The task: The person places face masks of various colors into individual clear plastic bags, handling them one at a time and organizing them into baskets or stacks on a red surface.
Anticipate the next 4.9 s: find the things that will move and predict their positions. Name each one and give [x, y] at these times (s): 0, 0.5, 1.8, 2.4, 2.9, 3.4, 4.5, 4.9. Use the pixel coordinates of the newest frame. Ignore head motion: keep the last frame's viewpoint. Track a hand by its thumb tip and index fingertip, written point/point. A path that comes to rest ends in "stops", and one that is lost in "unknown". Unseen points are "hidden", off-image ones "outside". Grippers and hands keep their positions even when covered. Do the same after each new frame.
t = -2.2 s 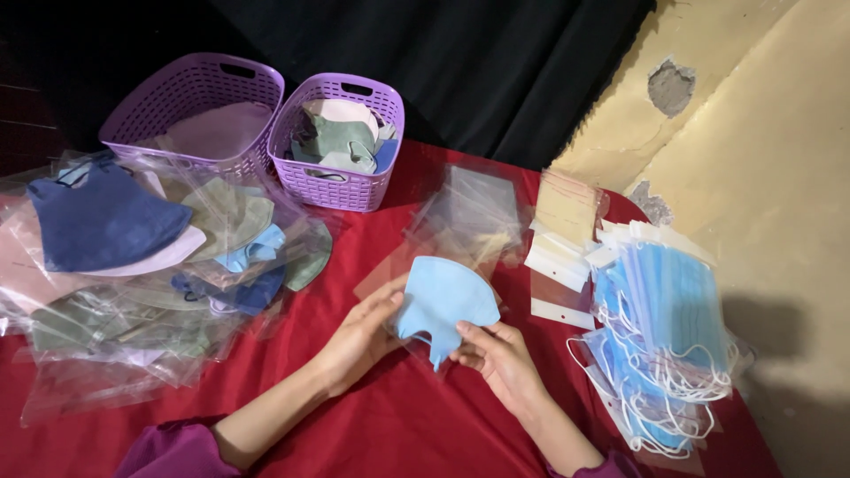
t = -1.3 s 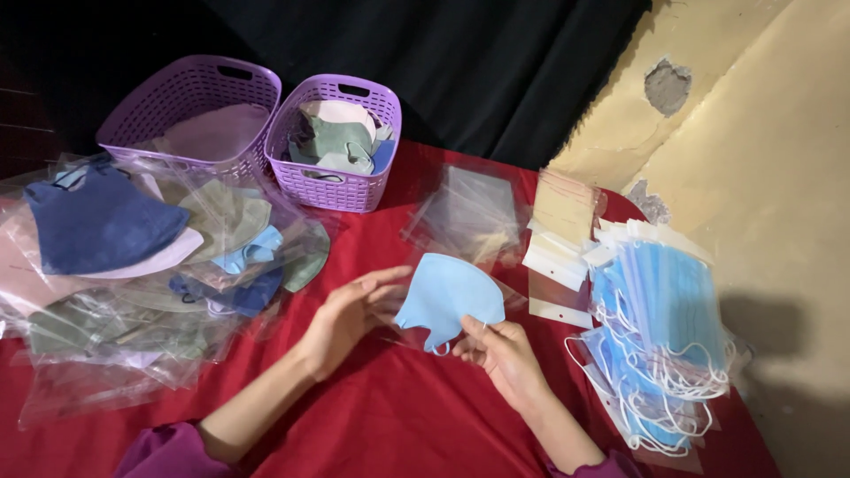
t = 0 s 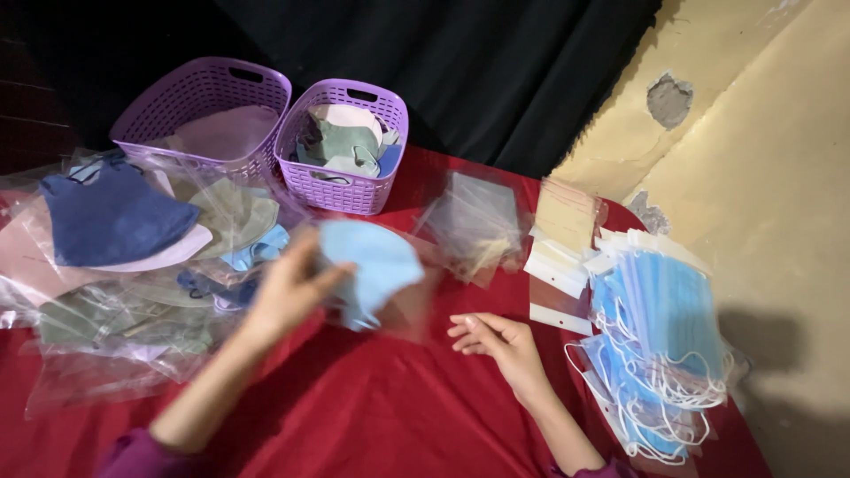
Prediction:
light blue mask in clear bag: [372, 266] [153, 235] stops
sage green mask: [348, 143] [348, 143] [348, 66] [386, 315] stops
clear plastic bag: hidden hidden hidden [463, 271] [462, 280] [467, 330] [385, 276] [386, 271]
left hand: [351, 266]/[346, 238] [182, 151]/[178, 125] [295, 83]/[300, 63] [355, 300]/[359, 266] [404, 286]/[433, 323] [382, 267]/[441, 317] [372, 272]/[357, 247] [367, 262]/[356, 240]
right hand: [470, 322]/[454, 318] [464, 329]/[458, 309] [464, 319]/[476, 276] [480, 312]/[500, 312] [518, 301]/[511, 298] [494, 334]/[490, 336] [448, 347]/[442, 315] [403, 387]/[392, 350]

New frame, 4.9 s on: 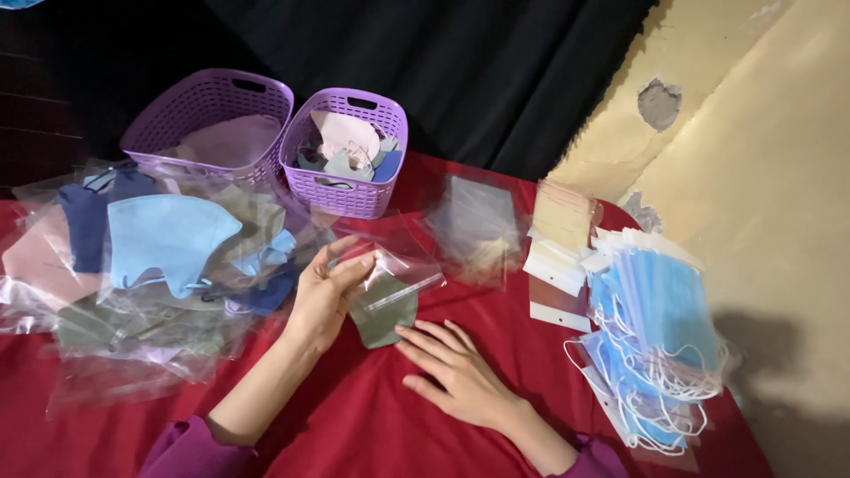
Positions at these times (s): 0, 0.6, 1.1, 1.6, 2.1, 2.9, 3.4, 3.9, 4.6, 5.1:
sage green mask: [382, 311] [484, 319] [449, 336] [435, 367] [440, 351] [454, 339] [444, 317] stops
clear plastic bag: [388, 270] [384, 269] [383, 269] [384, 271] [395, 260] [420, 279] [406, 266] stops
left hand: [369, 261]/[359, 241] [362, 255]/[348, 232] [359, 257]/[350, 238] [366, 262]/[355, 237] [396, 285]/[384, 258] [433, 325]/[432, 273] [424, 319]/[413, 263] [428, 320]/[417, 263] [428, 320]/[418, 266] [428, 319]/[427, 270]
right hand: [406, 380]/[395, 345] [510, 315]/[520, 307] [454, 341]/[454, 303] [446, 346]/[452, 342] [456, 333]/[454, 312] [470, 320]/[463, 311] [472, 322]/[471, 298] [478, 317]/[458, 313] [463, 327]/[456, 316] [476, 317]/[472, 298]

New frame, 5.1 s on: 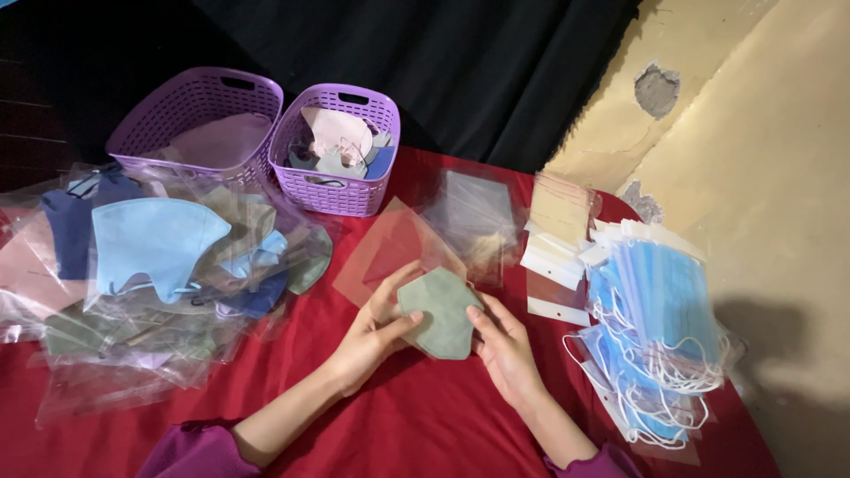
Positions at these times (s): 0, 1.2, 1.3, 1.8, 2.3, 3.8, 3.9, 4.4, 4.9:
sage green mask: [437, 313] [440, 318] [438, 326] [430, 316] [435, 314] [169, 205] [179, 271] stops
clear plastic bag: [400, 263] [431, 295] [430, 311] [431, 311] [431, 314] [170, 206] [184, 273] stops
pale pink mask: [337, 130] [337, 130] [337, 130] [337, 130] [337, 130] [337, 130] [337, 130] [342, 123] [343, 77]
left hand: [422, 314]/[421, 265] [395, 288]/[422, 284] [417, 319]/[431, 307] [424, 322]/[428, 296] [425, 317]/[430, 294] [115, 190]/[90, 192] [128, 162]/[110, 140] [332, 141]/[323, 136] [324, 87]/[324, 72]

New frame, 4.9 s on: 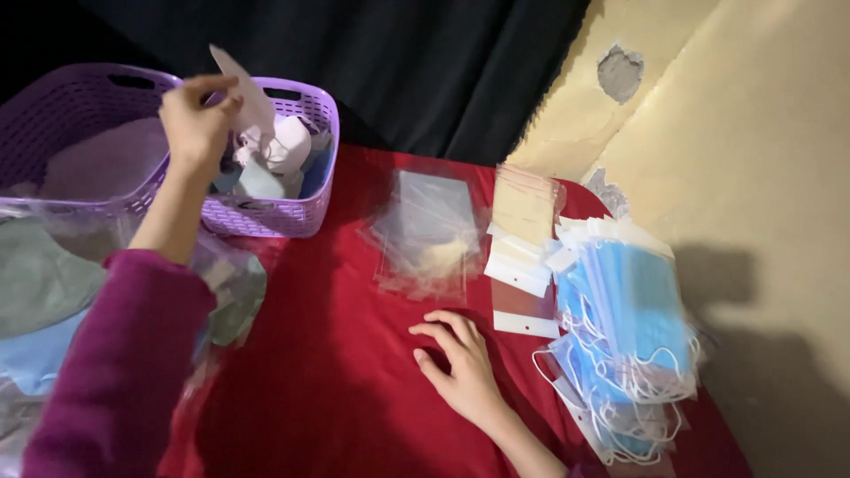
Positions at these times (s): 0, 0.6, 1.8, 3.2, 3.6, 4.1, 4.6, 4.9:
pale pink mask: [247, 96] outside outside outside outside [395, 415] [412, 393] [409, 394]
clear plastic bag: hidden hidden [382, 328] [334, 338] [329, 332] [322, 312] [331, 329] [335, 334]
left hand: [237, 98]/[235, 78] [345, 337]/[356, 315] [334, 338]/[345, 322] [302, 320]/[313, 296] [298, 317]/[307, 290] [281, 302]/[287, 277] [299, 312]/[301, 282] [310, 324]/[313, 286]
right hand: [419, 351]/[413, 332] [455, 325]/[449, 302] [421, 363]/[425, 365] [375, 442]/[371, 394] [384, 423]/[365, 407] [426, 361]/[430, 347] [444, 339]/[435, 322] [440, 339]/[432, 323]

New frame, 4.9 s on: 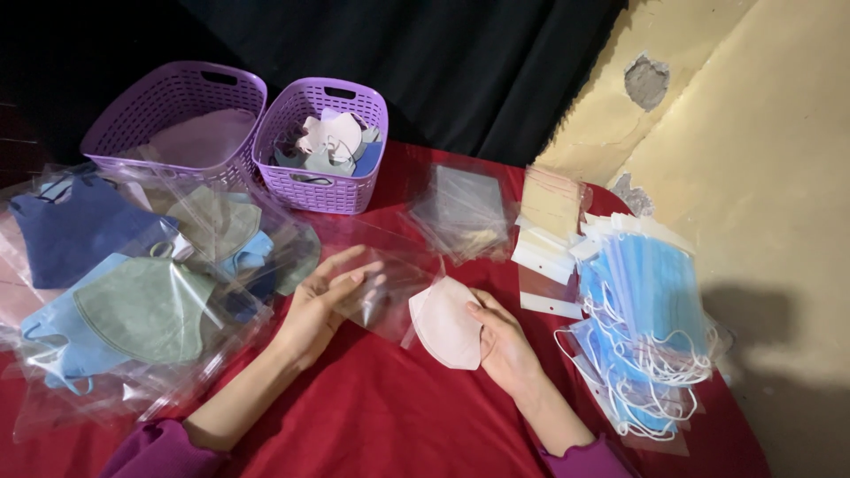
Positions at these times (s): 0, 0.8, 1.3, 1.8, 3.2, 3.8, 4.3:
pale pink mask: [448, 323] [437, 334] [439, 333] [431, 339] [418, 311] [413, 347] [417, 324]
clear plastic bag: [381, 285] [396, 279] [402, 284] [411, 304] [418, 311] [421, 342] [427, 323]
left hand: [362, 272]/[364, 245] [383, 306]/[369, 244] [403, 326]/[392, 257] [405, 337]/[402, 265] [353, 272]/[402, 276] [401, 332]/[422, 322] [403, 332]/[411, 308]
right hand: [469, 303]/[463, 290] [458, 323]/[462, 306] [454, 318]/[450, 294] [445, 330]/[439, 302] [456, 324]/[446, 302] [439, 358]/[429, 307] [442, 332]/[437, 309]

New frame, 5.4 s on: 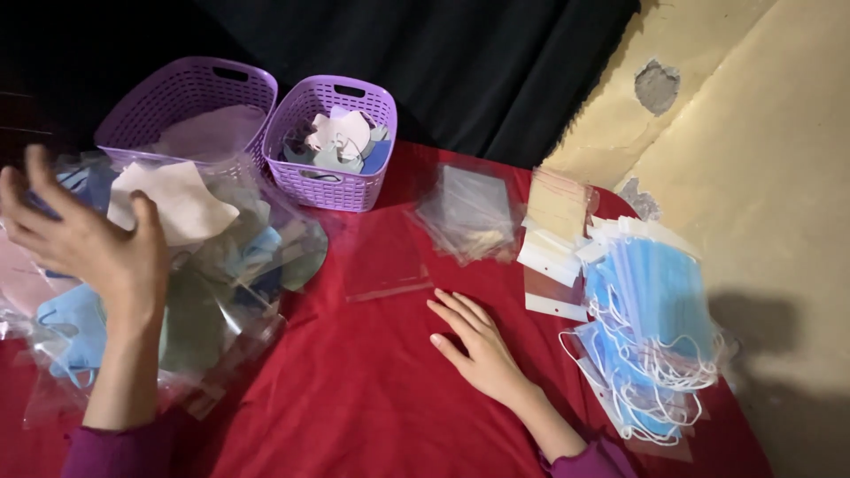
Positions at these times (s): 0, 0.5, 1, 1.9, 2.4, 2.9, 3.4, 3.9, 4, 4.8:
clear plastic bag: [386, 263] [386, 263] [402, 310] [419, 296] [420, 295] [426, 301] [431, 330] stops
light grey mask: [335, 162] [335, 162] hidden hidden [337, 173] [345, 149] [423, 247] [506, 295] [510, 292] [518, 298]
left hand: [138, 201]/[51, 154] [304, 166]/[303, 148] [339, 159]/[325, 154] [337, 178]/[330, 182] [320, 184]/[350, 184] [313, 146]/[331, 117] [401, 246]/[441, 190] [488, 324]/[495, 281] [485, 312]/[482, 270] [410, 285]/[395, 255]
right hand: [435, 338]/[429, 303] [430, 343]/[427, 302] [447, 326]/[452, 316] [467, 316]/[459, 297] [466, 317]/[458, 298] [468, 318]/[458, 299] [477, 306]/[503, 258] [506, 283]/[497, 278] [506, 285]/[502, 278] [499, 275]/[506, 277]

